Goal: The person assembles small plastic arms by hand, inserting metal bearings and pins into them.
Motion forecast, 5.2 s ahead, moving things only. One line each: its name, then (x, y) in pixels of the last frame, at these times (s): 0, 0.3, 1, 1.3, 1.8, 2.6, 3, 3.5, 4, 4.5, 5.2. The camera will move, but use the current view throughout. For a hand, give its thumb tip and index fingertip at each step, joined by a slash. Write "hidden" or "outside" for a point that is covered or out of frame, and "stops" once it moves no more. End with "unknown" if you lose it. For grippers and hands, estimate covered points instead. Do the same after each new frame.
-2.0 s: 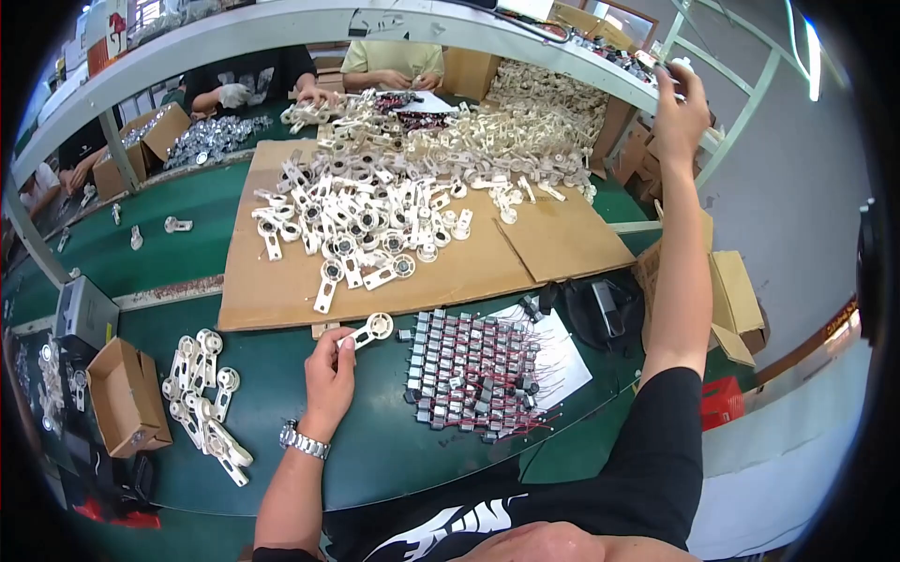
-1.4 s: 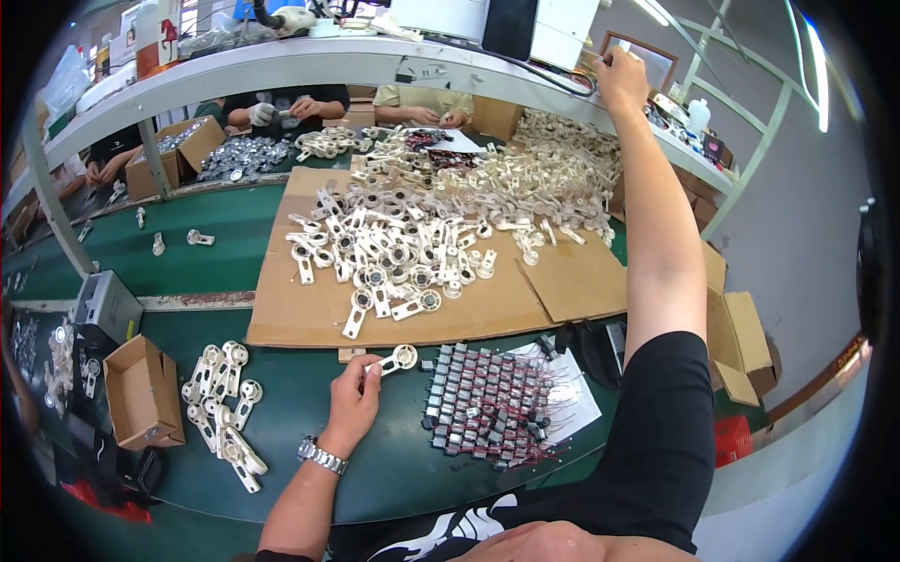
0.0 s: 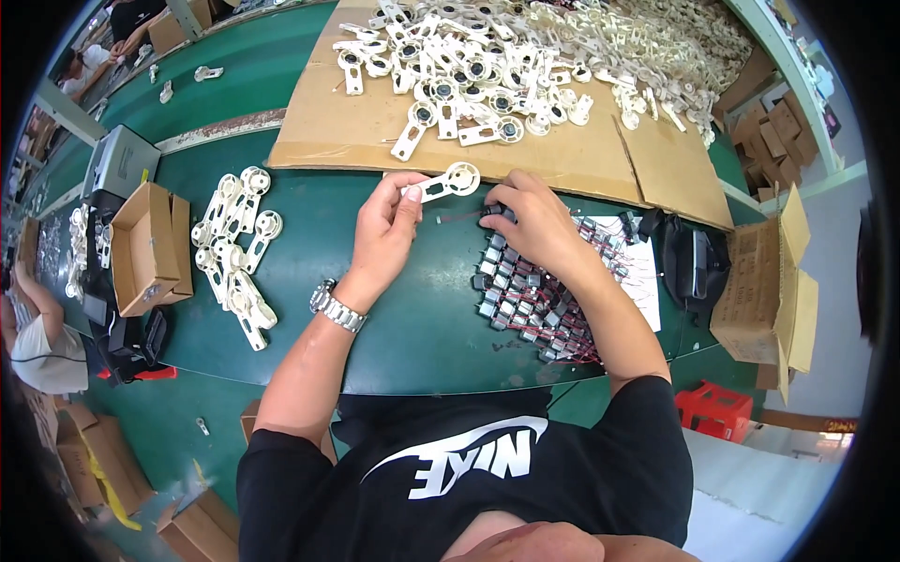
white plastic arm: (447, 183) (436, 178) (454, 195) (455, 200) (461, 207) (476, 208) (486, 219) (480, 213) (485, 212) (498, 123) hidden
small metal motor with wires: (492, 211) (527, 181) (501, 196) (486, 202) (484, 201) (497, 205) (503, 217) (499, 209) (506, 205) (519, 111) hidden
white plastic arm: (262, 237) (262, 237) (262, 237) (262, 237) (262, 237) (262, 237) (262, 237) (262, 237) (262, 237) (309, 218) (400, 186)
left hand: (418, 188)/(427, 184) (402, 184)/(415, 179) (423, 201)/(430, 192) (435, 209)/(411, 163) (449, 215)/(443, 181) (450, 218)/(453, 205) (462, 231)/(463, 215) (458, 221)/(461, 209) (461, 223)/(459, 203) (270, 237)/(247, 227) (395, 222)/(391, 191)
right hand: (487, 222)/(492, 203) (519, 192)/(525, 176) (499, 209)/(501, 190) (490, 216)/(493, 193) (497, 214)/(488, 194) (498, 217)/(492, 179) (500, 232)/(484, 207) (497, 223)/(484, 201) (502, 206)/(489, 196) (523, 99)/(519, 106) (496, 297)/(488, 273)

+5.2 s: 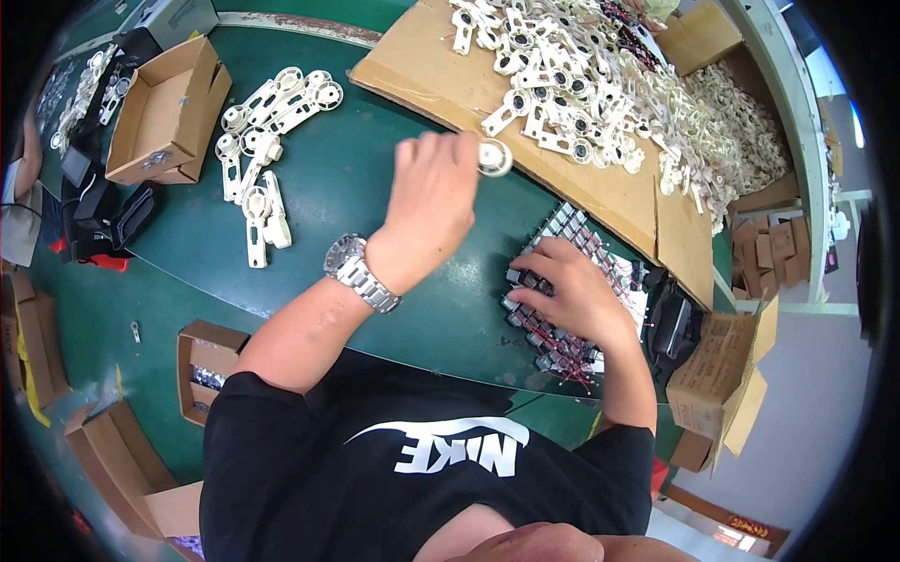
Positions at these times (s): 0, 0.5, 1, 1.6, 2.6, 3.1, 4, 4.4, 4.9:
white plastic arm: (485, 156) (520, 197) (517, 193) (517, 198) (523, 207) (509, 200) (524, 205) stops
small metal motor with wires: hidden hidden (586, 213) (567, 221) (543, 224) (539, 227) (546, 217) (550, 210) (549, 207)
left hand: (453, 187)/(467, 157) (502, 209)/(507, 186) (501, 181)/(502, 185) (501, 183)/(504, 185) (500, 198)/(507, 174) (505, 193)/(491, 180) (515, 197)/(497, 192) stops
right hand: (521, 293)/(521, 268) (551, 255)/(548, 233) (582, 222)/(587, 205) (563, 234)/(566, 212) (537, 236)/(545, 211) (533, 240)/(542, 215) (549, 230)/(548, 206) (559, 226)/(555, 203) (556, 225)/(554, 200)

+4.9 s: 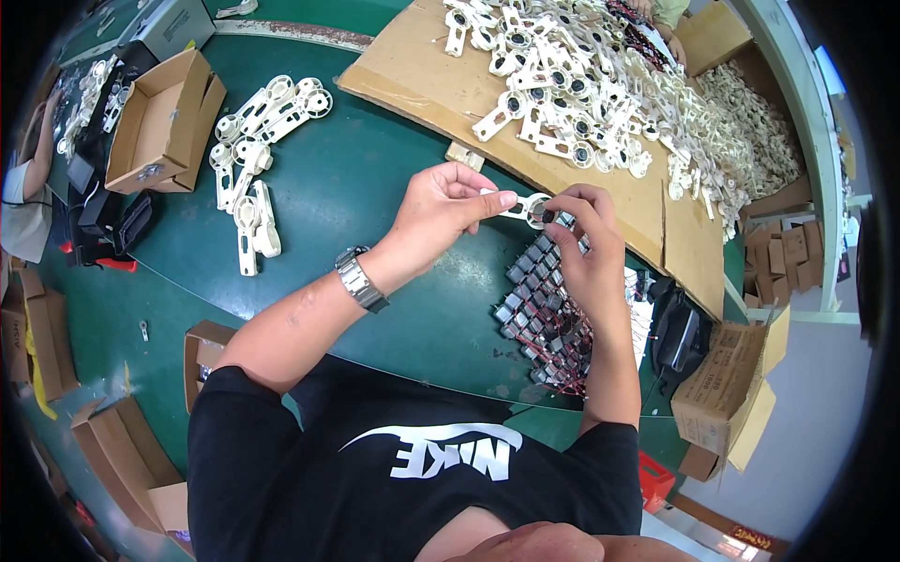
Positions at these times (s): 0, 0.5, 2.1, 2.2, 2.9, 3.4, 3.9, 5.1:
white plastic arm: (519, 208) (529, 213) (558, 205) (559, 200) hidden hidden hidden hidden
small metal motor with wires: (544, 214) (550, 221) (583, 213) (585, 207) hidden hidden hidden hidden
white plastic arm: (302, 114) (302, 114) (302, 114) (302, 114) (321, 75) (501, 191) (506, 182) (511, 204)
small metal motor with wires: hidden hidden hidden hidden hidden hidden (512, 274) (564, 215)
left hand: (511, 198)/(492, 193) (516, 207)/(497, 199) (453, 158)/(430, 126) (415, 138)/(397, 110) (326, 97)/(314, 83) (486, 199)/(490, 179) (483, 193)/(493, 178) (504, 210)/(512, 185)
right hand: (552, 233)/(550, 207) (541, 234)/(553, 198) (569, 210)/(564, 201) (573, 206)/(568, 199) (581, 156)/(579, 139) (514, 292)/(529, 278) (510, 286)/(521, 273) (558, 226)/(564, 198)

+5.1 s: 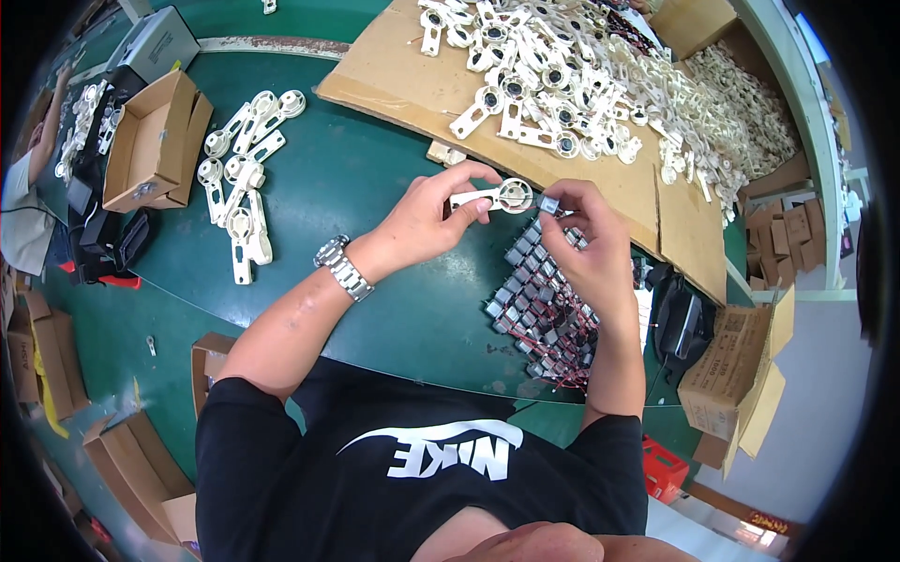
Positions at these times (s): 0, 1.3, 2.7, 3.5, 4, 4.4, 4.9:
white plastic arm: (495, 198) (498, 201) (506, 223) (510, 216) (533, 187) (541, 145) hidden
small metal motor with wires: (548, 205) (522, 207) (528, 226) (532, 215) (562, 193) (570, 154) hidden
white plastic arm: (255, 156) (255, 156) (255, 156) (255, 156) (255, 156) (295, 153) (362, 151)
left hand: (488, 205)/(495, 179) (492, 216)/(472, 190) (500, 237)/(496, 202) (502, 231)/(495, 199) (462, 165)/(445, 137) (287, 147)/(274, 131) (287, 106)/(280, 89)
right hand: (543, 217)/(547, 188) (518, 224)/(529, 198) (526, 232)/(518, 209) (525, 229)/(526, 199) (554, 201)/(555, 176) (560, 151)/(561, 147) (585, 47)/(580, 49)

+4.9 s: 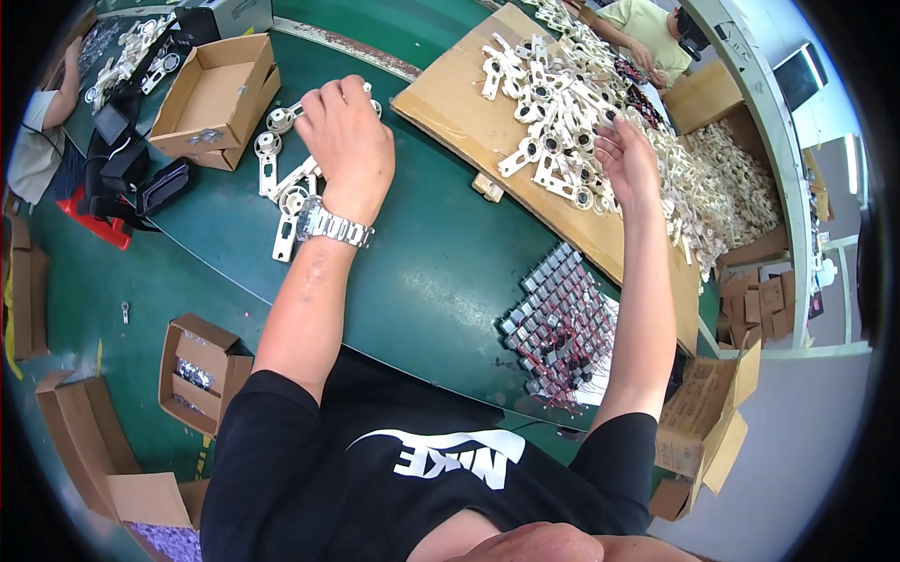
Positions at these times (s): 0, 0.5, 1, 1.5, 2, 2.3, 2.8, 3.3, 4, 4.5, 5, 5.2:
white plastic arm: (428, 165) (502, 187) (518, 235) (519, 238) (523, 236) (519, 232) (524, 235) (529, 242) (530, 251) (525, 250) (526, 236) (527, 241)
small metal motor with wires: hidden hidden hidden (552, 265) (573, 245) (574, 245) (565, 239) (555, 246) (541, 243) (537, 254) stops
left hand: (361, 106)/(360, 88) (490, 185)/(515, 167) (503, 237)/(514, 222) (497, 242)/(518, 227) (498, 242)/(508, 221) (492, 235)/(501, 216) (498, 240)/(508, 220) (504, 247)/(516, 227) (507, 251)/(518, 238) (504, 255)/(512, 240) (506, 242)/(516, 226) (508, 248)/(519, 231)
right hand: (613, 118)/(608, 118) (561, 273)/(555, 261) (524, 298)/(534, 286) (546, 278)/(556, 265) (572, 257)/(575, 241) (573, 256)/(574, 242) (562, 247)/(565, 234) (550, 246)/(556, 240) (543, 258)/(547, 241) (543, 264)/(547, 257) (538, 260)/(544, 244) (533, 265)/(539, 245)

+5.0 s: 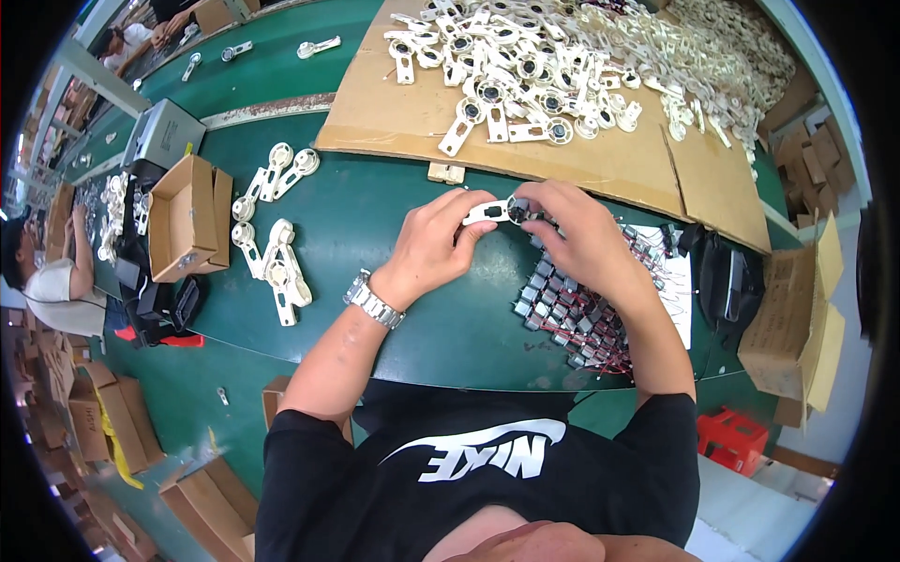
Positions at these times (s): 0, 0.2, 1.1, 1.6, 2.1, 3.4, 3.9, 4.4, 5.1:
white plastic arm: (498, 211) (499, 216) (513, 222) (522, 225) (513, 219) (427, 145) (440, 119) (453, 93) (453, 93)
small metal motor with wires: (519, 212) (521, 216) (531, 222) (539, 220) (533, 217) (442, 134) (456, 109) (469, 84) (469, 84)
white plastic arm: (276, 167) (276, 167) (276, 167) (276, 167) (276, 167) (276, 167) hidden hidden (241, 147)
left hand: (489, 222)/(492, 200) (494, 226)/(498, 204) (502, 233)/(508, 211) (509, 238)/(513, 214) (504, 232)/(507, 207) (427, 155)/(419, 141) (404, 62)/(399, 53) (285, 185)/(274, 174) (256, 158)/(254, 166)
right hand: (531, 226)/(528, 207) (530, 233)/(525, 209) (529, 235)/(520, 209) (534, 225)/(525, 211) (536, 217)/(527, 209) (539, 215)/(534, 192) (547, 240)/(539, 221) (572, 244)/(573, 230) (557, 240)/(550, 235)

